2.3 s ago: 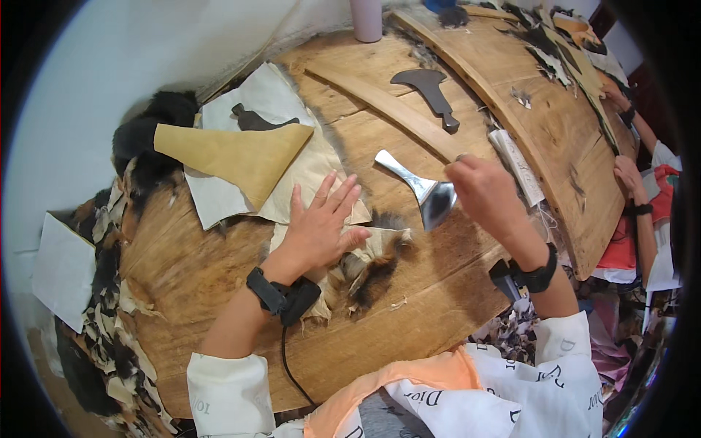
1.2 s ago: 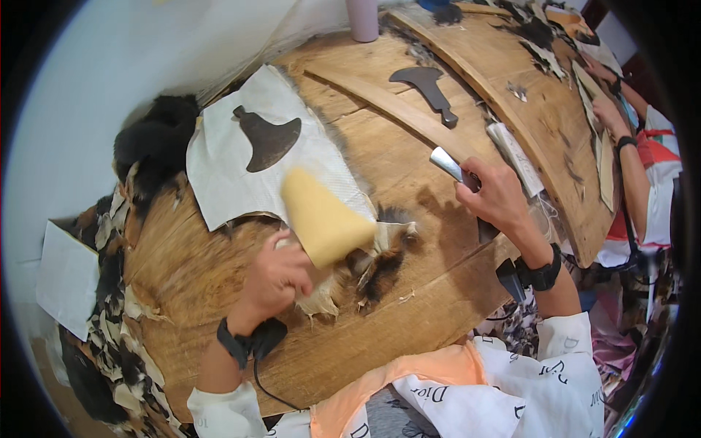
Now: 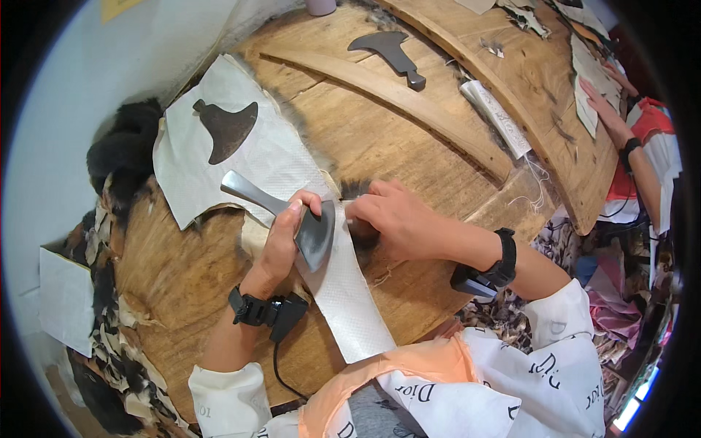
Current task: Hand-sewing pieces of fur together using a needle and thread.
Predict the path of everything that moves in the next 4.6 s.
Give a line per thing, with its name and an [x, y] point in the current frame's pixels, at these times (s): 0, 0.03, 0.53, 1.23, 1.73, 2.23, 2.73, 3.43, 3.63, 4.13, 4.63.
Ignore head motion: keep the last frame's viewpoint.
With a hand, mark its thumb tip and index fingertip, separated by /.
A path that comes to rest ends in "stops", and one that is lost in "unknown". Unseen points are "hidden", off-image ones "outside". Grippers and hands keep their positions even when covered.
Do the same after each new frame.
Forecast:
silver fan-bladed knife: [291, 216] [292, 216] [303, 225] [323, 247] [322, 242] [324, 218] [293, 287] [299, 199] [306, 222] [307, 225] [308, 233]
ragged dark brown fur offcut: [360, 219] [361, 222] [362, 215] [366, 213] [368, 208] [401, 222] hidden hidden hidden hidden hidden
triangular tan fur piece: [254, 239] [254, 239] [254, 239] [254, 239] [254, 239] [254, 239] [254, 239] [254, 239] [267, 253] stops
left hand: [295, 201]/[316, 211] [295, 202]/[316, 213] [315, 218]/[325, 225] [369, 265]/[339, 229] [370, 263]/[343, 224] [361, 228]/[336, 203] [332, 274]/[317, 261] [309, 287]/[292, 262] [311, 293]/[296, 264] [299, 287]/[297, 269] [297, 269]/[294, 262]
right hand: [375, 230]/[354, 220] [378, 232]/[357, 222] [402, 266]/[388, 263] [388, 255]/[390, 246] [383, 240]/[394, 237] [421, 234]/[424, 235] [381, 294]/[358, 243] [282, 202]/[267, 205] [288, 225]/[281, 223] [290, 230]/[287, 231] [298, 236]/[291, 234]

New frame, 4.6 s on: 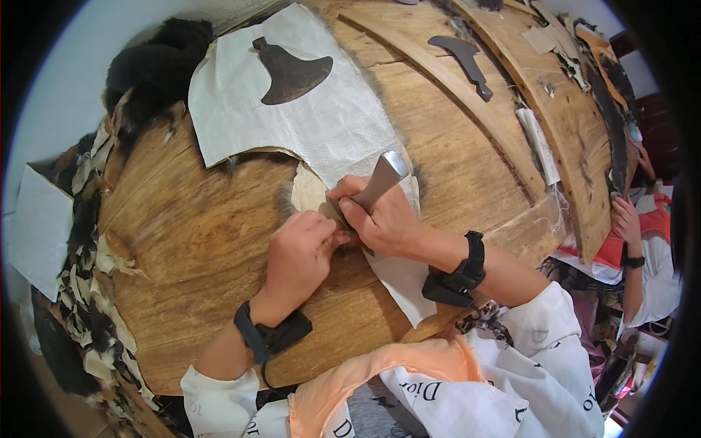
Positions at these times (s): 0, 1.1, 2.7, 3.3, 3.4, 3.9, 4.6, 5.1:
silver fan-bladed knife: [363, 201] [338, 175] [509, 237] [479, 154] [444, 159] [410, 181] [405, 187] [391, 181]
white pattern template with tan underside: [309, 123] [309, 123] [271, 84] [287, 103] stops
triangular tan fur piece: [314, 210] [314, 224] [174, 161] [201, 169] stops
small dark fur scrap: hidden hidden [390, 217] [390, 217] [390, 217] [389, 215] [385, 215] [340, 213]
left hand: [339, 238]/[338, 229] [302, 218]/[310, 205] [215, 150]/[222, 81] [408, 286]/[395, 231] [426, 296]/[415, 245] [405, 233]/[401, 221] [386, 232]/[385, 226] [328, 223]/[330, 219]
right hand: [350, 202]/[341, 199] [322, 184]/[319, 182] [497, 235]/[502, 224] [459, 148]/[435, 154] [422, 166]/[402, 174] [399, 196]/[390, 197] [399, 205]/[390, 201] [394, 203]/[385, 205]

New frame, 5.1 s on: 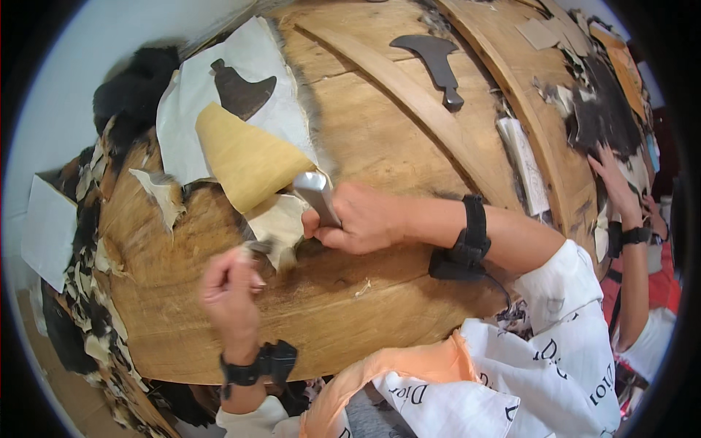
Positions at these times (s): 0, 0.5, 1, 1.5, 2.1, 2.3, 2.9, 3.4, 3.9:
silver fan-bladed knife: [324, 210] [289, 219] [240, 227] [259, 230] [256, 234] [262, 227] [263, 220] [311, 282] [395, 200]
small pale fur trimming: [285, 258] [285, 258] [285, 258] [311, 252] [307, 251] [309, 251] [339, 259] hidden hidden
left hand: [254, 253]/[257, 249] [266, 232]/[262, 223] [270, 249]/[276, 233] [278, 251]/[281, 244] [278, 260]/[284, 251] [281, 250]/[290, 246] [285, 235]/[290, 237] [295, 294]/[297, 276] [154, 193]/[153, 181]
right hand: [323, 235]/[318, 234] [262, 209]/[281, 190] [257, 268]/[262, 253] [302, 273]/[302, 269] [308, 267]/[302, 261] [310, 267]/[304, 260] [351, 293]/[351, 281] [318, 305]/[300, 267] [385, 209]/[381, 182]

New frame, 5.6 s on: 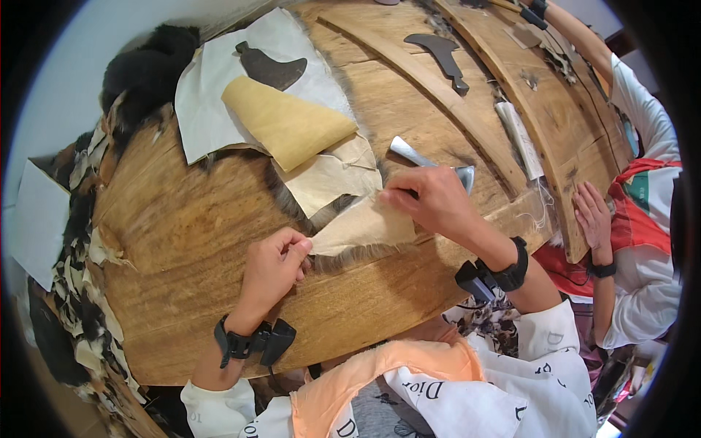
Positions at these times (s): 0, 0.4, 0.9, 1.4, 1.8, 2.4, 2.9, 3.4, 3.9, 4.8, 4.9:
silver fan-bladed knife: [436, 170] [436, 170] [436, 170] [433, 167] [441, 171] [343, 247] [352, 236] [353, 230] [362, 233] [404, 267] [411, 260]
triangular tan fur piece: [363, 227] [352, 219] [347, 220] [354, 213] [349, 215] [349, 215] [325, 226] [325, 227] [336, 224] [394, 223] [394, 223]
left hand: [306, 242]/[309, 249] [298, 238]/[301, 243] [376, 285]/[375, 228] [373, 281]/[371, 224] [376, 270]/[374, 220] [363, 232]/[350, 227] [367, 221]/[358, 219] [387, 225]/[349, 216] [394, 228]/[355, 219] [414, 246]/[398, 236] [431, 258]/[422, 246]
right hand: [386, 199]/[396, 199] [375, 184]/[378, 179] [376, 186]/[377, 180] [427, 173]/[432, 151] [425, 185]/[421, 163] [371, 193]/[364, 188] [360, 187]/[358, 181] [361, 189]/[361, 184] [361, 188]/[363, 182] [489, 280]/[474, 256] [446, 282]/[436, 246]

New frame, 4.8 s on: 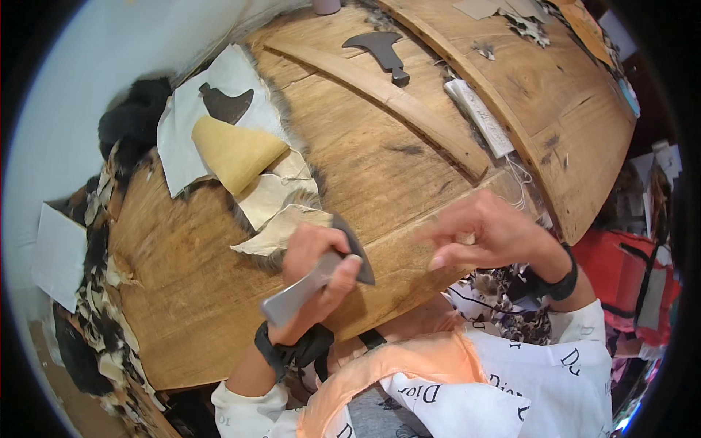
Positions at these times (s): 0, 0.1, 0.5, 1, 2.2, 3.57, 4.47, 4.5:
silver fan-bladed knife: [324, 270] [339, 264] [384, 196] stops
triangular tan fur piece: [285, 232] [285, 232] [285, 232] [285, 232] [285, 232] [304, 238] stops
needle with white thread: [518, 184] [518, 184] [518, 184] [518, 184] [452, 137] [303, 204] stops
left hand: [345, 250]/[330, 241] [370, 260]/[360, 248] [308, 248]/[309, 230] [256, 214]/[264, 208] [259, 195]/[267, 179] [297, 216]/[294, 214] [289, 214]/[284, 207] [287, 213]/[283, 206]
right hand: [441, 280]/[423, 254] [372, 284]/[357, 248] [372, 197]/[366, 175] [393, 157]/[404, 150] [469, 151]/[465, 142] [326, 210]/[323, 204] [315, 217]/[320, 204] [315, 219]/[320, 204]

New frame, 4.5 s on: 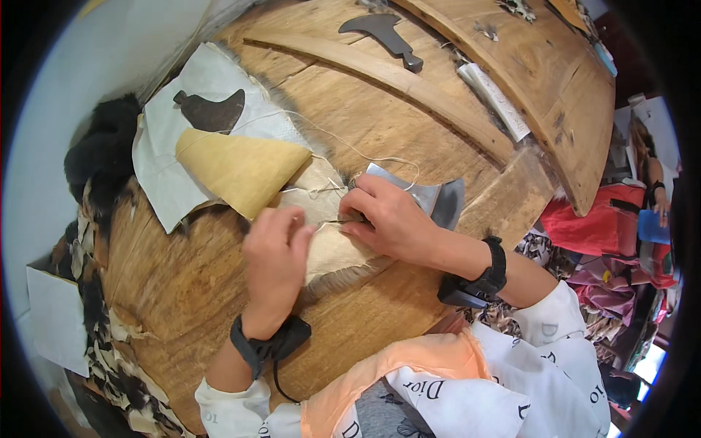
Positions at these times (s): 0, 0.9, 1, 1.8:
needle with white thread: [334, 221] [336, 218] [338, 217] [338, 192]
left hand: [315, 229]/[308, 220] [326, 222]/[330, 208] stops
right hand: [348, 229]/[352, 212] [352, 218]/[357, 212] [354, 215]/[357, 209] [359, 200]/[356, 200]

